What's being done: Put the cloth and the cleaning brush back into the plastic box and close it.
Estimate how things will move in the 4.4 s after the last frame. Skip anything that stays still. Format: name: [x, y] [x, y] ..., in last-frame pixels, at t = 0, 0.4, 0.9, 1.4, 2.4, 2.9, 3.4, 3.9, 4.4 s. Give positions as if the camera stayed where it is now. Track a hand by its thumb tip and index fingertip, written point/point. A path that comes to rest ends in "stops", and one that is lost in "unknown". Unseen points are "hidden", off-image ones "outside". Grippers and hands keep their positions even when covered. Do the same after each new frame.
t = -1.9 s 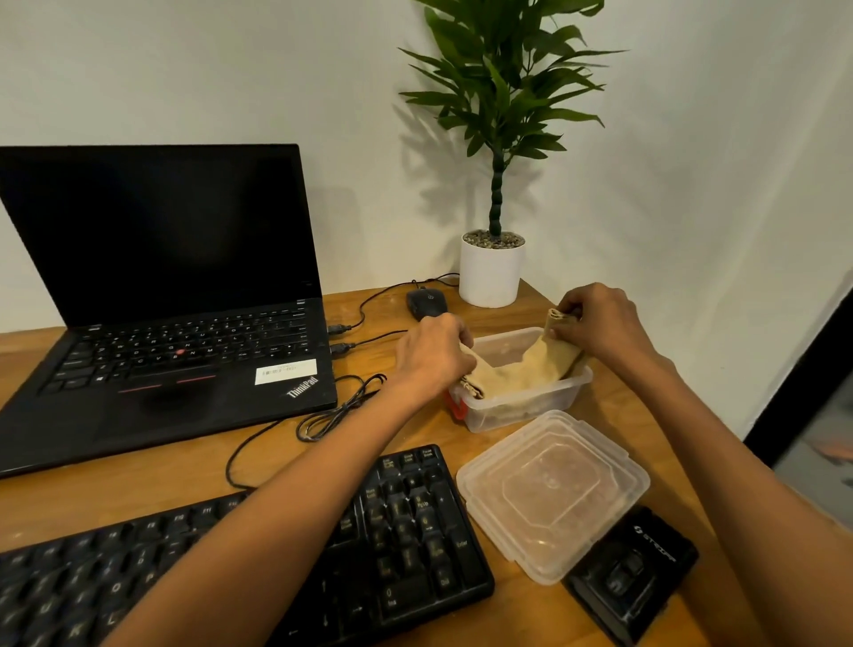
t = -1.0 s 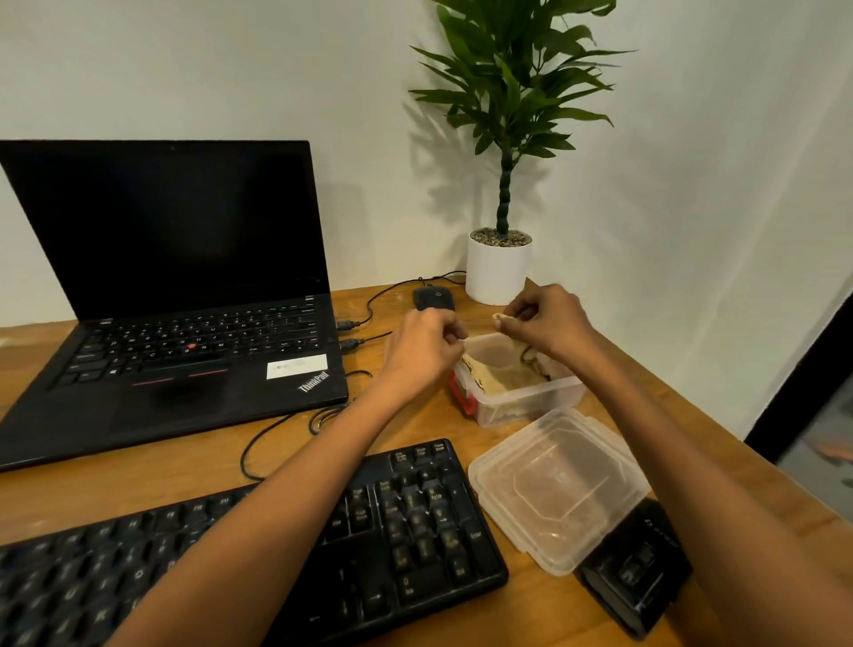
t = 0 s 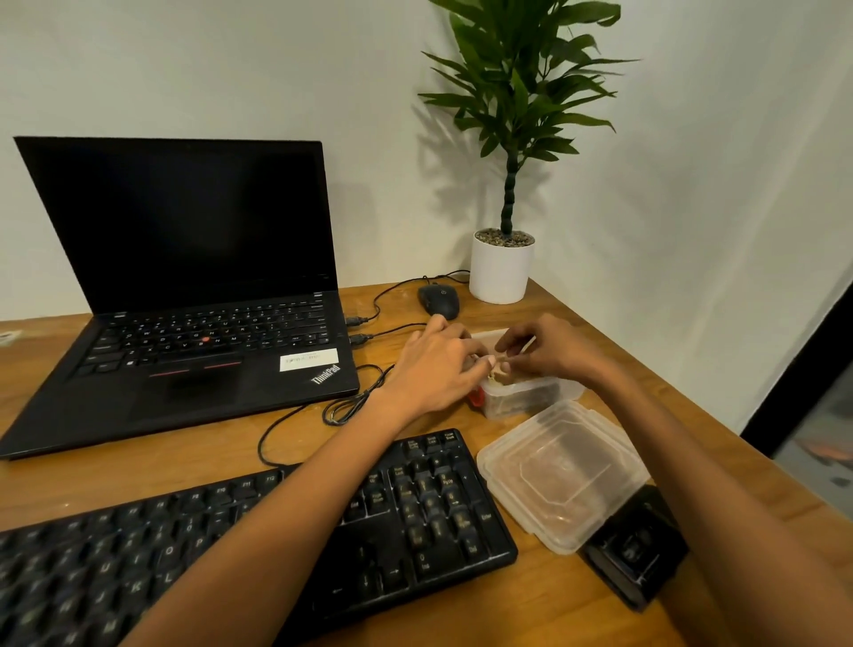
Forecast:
beige cloth: [500, 368] [524, 376] [524, 376] [524, 376] [524, 376] hidden hidden hidden hidden
black cleaning brush case: [636, 547] [636, 547] [636, 547] [643, 545] [530, 341] [514, 362] stops
clear plastic lid: [562, 474] [562, 474] [562, 474] [562, 474] [562, 474] [562, 474] [562, 474] [562, 474] [580, 477]
left hand: [494, 354]/[486, 347] [540, 402]/[528, 367] [689, 626]/[615, 506] [679, 617]/[615, 508] [531, 356]/[523, 324] [512, 371]/[499, 345] [516, 368]/[499, 340] [540, 381]/[520, 334] [588, 514]/[556, 448]
right hand: [499, 365]/[493, 349] [559, 358]/[558, 350] [644, 471]/[645, 465] [650, 492]/[646, 475] [546, 319]/[550, 314] [525, 340]/[522, 331] [524, 343]/[524, 336] [551, 341]/[548, 331] [605, 414]/[599, 404]

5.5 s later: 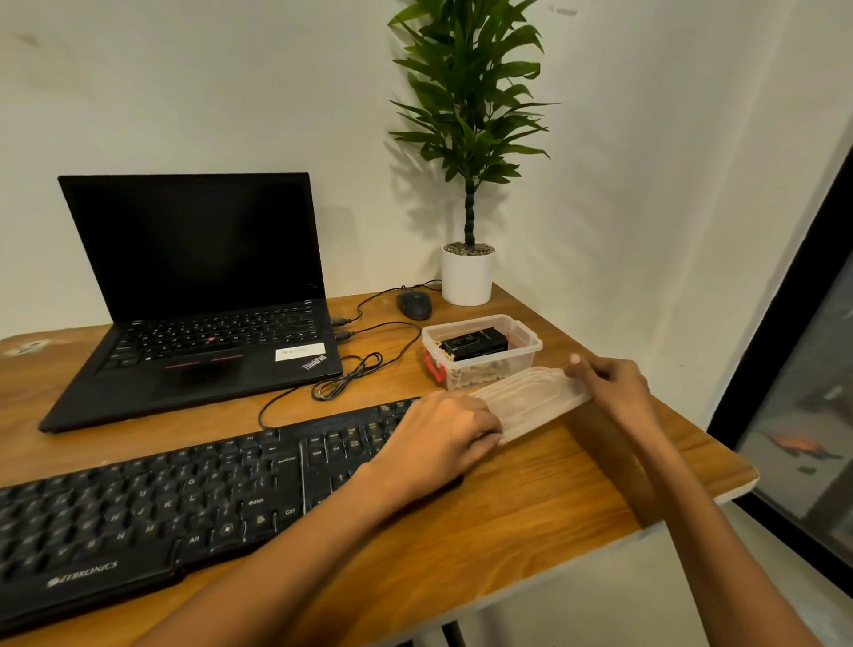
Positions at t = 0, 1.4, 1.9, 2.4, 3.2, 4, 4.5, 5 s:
clear plastic lid: [524, 403] [474, 335] stops
left hand: [510, 434]/[507, 429] [418, 316]/[421, 337] [430, 317]/[426, 345] [429, 327]/[421, 352] [434, 328]/[423, 330] [406, 337]/[397, 317] [213, 494]/[218, 427] [160, 522]/[181, 447]
right hand: [571, 357]/[566, 366] [518, 317]/[521, 310] [520, 319]/[521, 315] [519, 321]/[523, 323] [523, 317]/[527, 307] [508, 318]/[512, 306] [370, 409]/[374, 382] [341, 447]/[354, 413]

